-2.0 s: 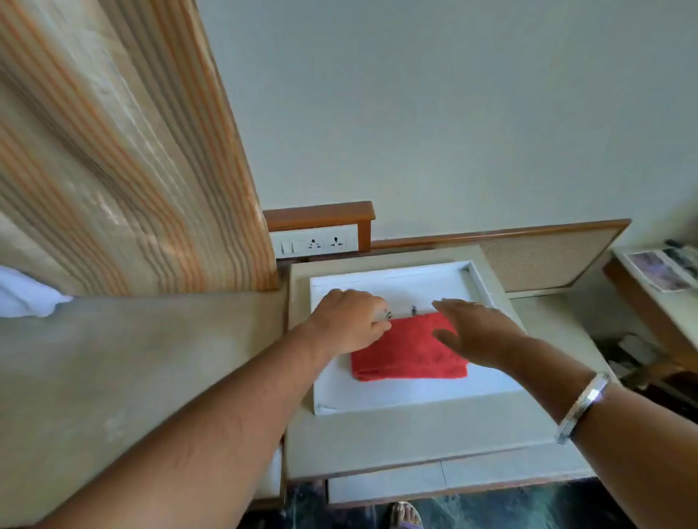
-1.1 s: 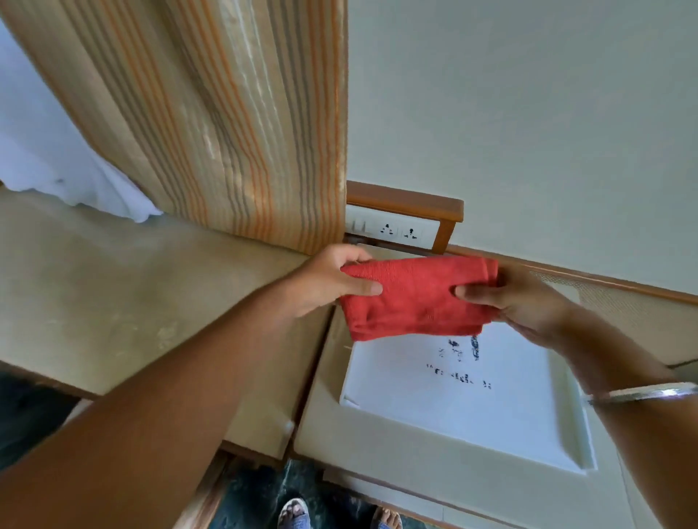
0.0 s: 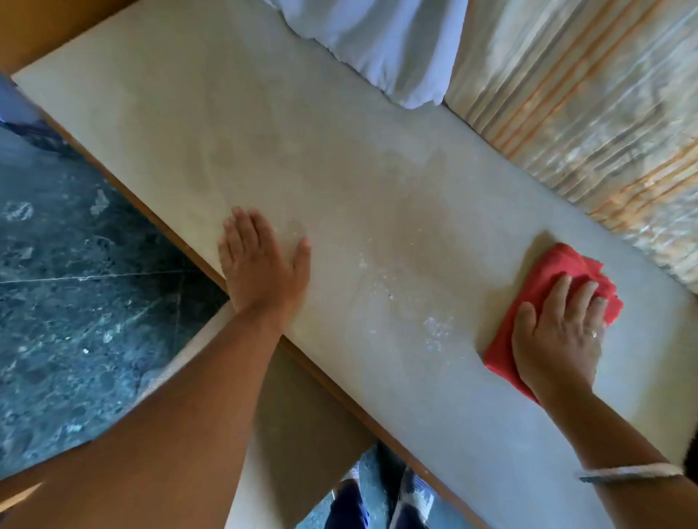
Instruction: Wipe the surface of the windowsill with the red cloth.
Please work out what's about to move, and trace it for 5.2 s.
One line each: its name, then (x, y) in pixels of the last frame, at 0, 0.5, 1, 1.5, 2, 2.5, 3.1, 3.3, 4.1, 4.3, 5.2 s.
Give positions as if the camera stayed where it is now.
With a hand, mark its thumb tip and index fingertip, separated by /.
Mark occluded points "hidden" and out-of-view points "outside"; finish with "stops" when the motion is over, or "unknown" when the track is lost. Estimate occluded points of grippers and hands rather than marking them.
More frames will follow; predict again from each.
red cloth: (549, 316) (402, 380) (355, 230) (380, 169) (365, 153) (349, 152) (343, 187) (336, 347) (531, 477) (497, 261) (309, 266)
left hand: (301, 239)/(249, 213) (291, 240)/(251, 213) (295, 237)/(252, 213) (304, 239)/(253, 214) (206, 143)/(179, 118) (205, 143)/(180, 116) (200, 139)/(177, 113) (251, 172)/(223, 128) (333, 238)/(317, 199) (329, 238)/(315, 199) (237, 212)/(241, 198)
right hand: (527, 305)/(567, 280) (403, 409)/(378, 359) (341, 242)/(331, 201) (357, 171)/(366, 136) (347, 156)/(350, 121) (333, 152)/(331, 118) (321, 190)/(332, 154) (330, 375)/(312, 327) (504, 491)/(492, 421) (465, 250)/(480, 217) (289, 290)/(275, 247)

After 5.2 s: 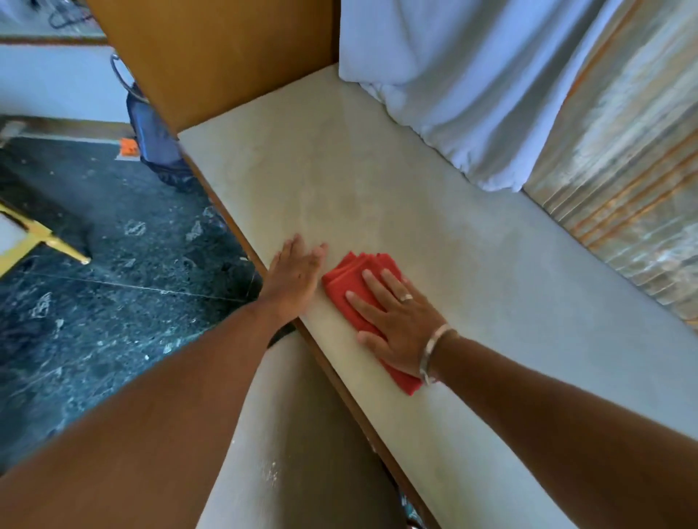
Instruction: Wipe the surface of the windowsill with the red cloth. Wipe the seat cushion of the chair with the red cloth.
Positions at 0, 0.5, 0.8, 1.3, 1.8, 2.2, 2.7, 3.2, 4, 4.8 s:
red cloth: (376, 314) (373, 313) (228, 379) (297, 399) (270, 403) (262, 410) (231, 456) outside (299, 484) (253, 525)
left hand: (320, 255)/(323, 243) (347, 277)/(333, 277) (192, 345)/(188, 330) (184, 403)/(181, 394) (180, 415)/(177, 409) (180, 415)/(177, 409) (178, 415)/(182, 411) (178, 416)/(178, 405) (210, 460)/(190, 439) (211, 460)/(193, 434)
right hand: (354, 334)/(348, 291) (385, 326)/(402, 325) (255, 393)/(258, 388) (304, 425)/(315, 392) (262, 419)/(258, 395) (260, 393)/(257, 386) (229, 437)/(226, 428) (218, 513)/(211, 514) (306, 471)/(292, 449) unknown

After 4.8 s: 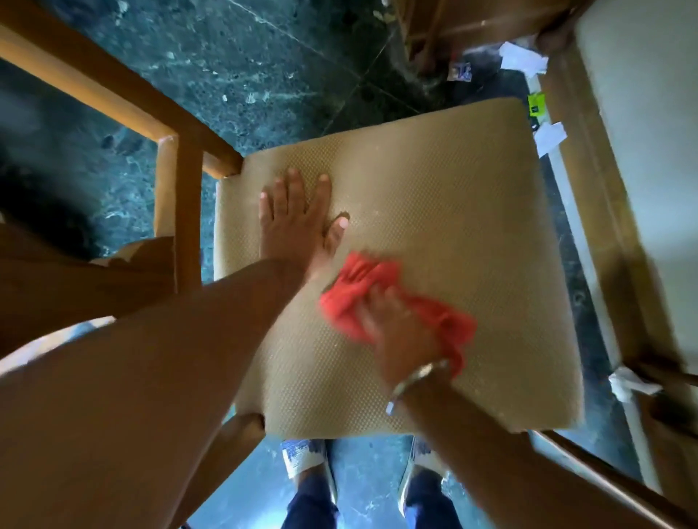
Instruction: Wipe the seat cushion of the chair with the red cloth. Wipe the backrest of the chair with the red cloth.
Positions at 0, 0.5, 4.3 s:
red cloth: (395, 320) (341, 332) hidden

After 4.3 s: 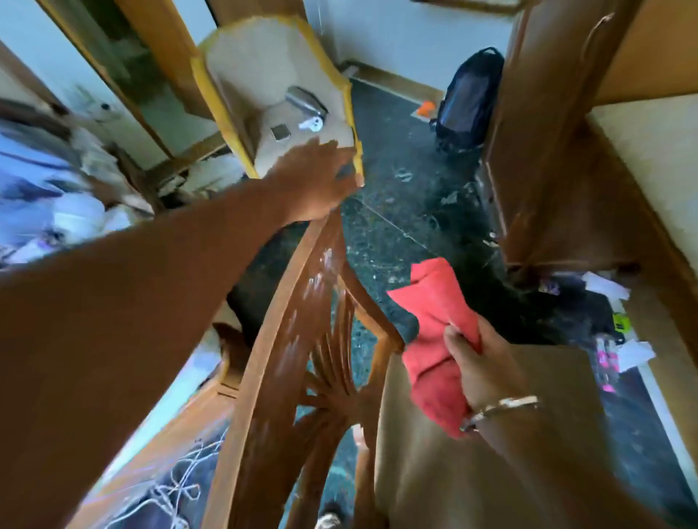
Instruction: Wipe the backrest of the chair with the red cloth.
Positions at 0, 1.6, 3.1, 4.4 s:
red cloth: (438, 340) (316, 298) outside (334, 228)
left hand: (358, 175)/(345, 156) (350, 180)/(348, 193) (323, 321)/(311, 265) (277, 318)/(294, 255)
right hand: (442, 325)/(442, 319) (301, 292)/(327, 264) outside/(221, 513) (331, 203)/(329, 193)

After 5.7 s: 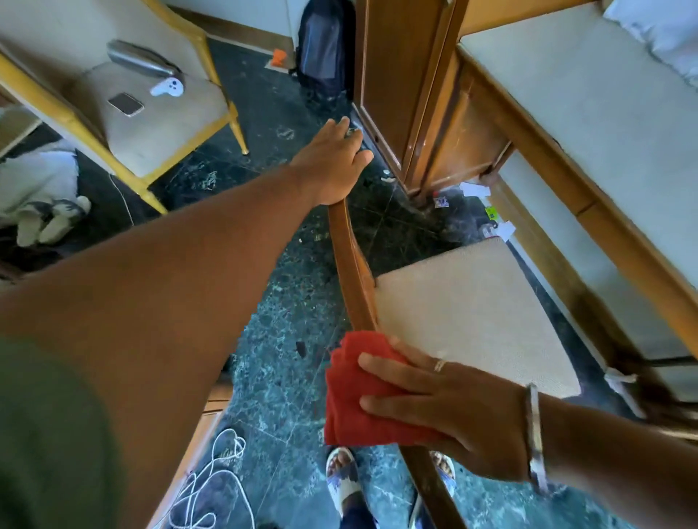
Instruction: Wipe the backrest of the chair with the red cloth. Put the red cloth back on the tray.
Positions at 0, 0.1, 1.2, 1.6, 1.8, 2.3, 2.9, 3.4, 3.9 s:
red cloth: (376, 393) (363, 364) (403, 477) (374, 417) (391, 457) (362, 361) (420, 471) (508, 453) outside
left hand: (367, 151)/(354, 129) (366, 150)/(354, 128) (380, 179)/(363, 131) (392, 235)/(373, 197) (390, 231)/(372, 197) (386, 221)/(375, 199) (467, 403)/(435, 376) (529, 473)/(517, 411) outside
right hand: (398, 426)/(358, 392) (381, 383)/(344, 354) (422, 517)/(387, 482) (392, 443)/(361, 414) (414, 504)/(383, 473) (370, 375)/(343, 349) (450, 408)/(409, 381) (588, 490)/(542, 441) outside

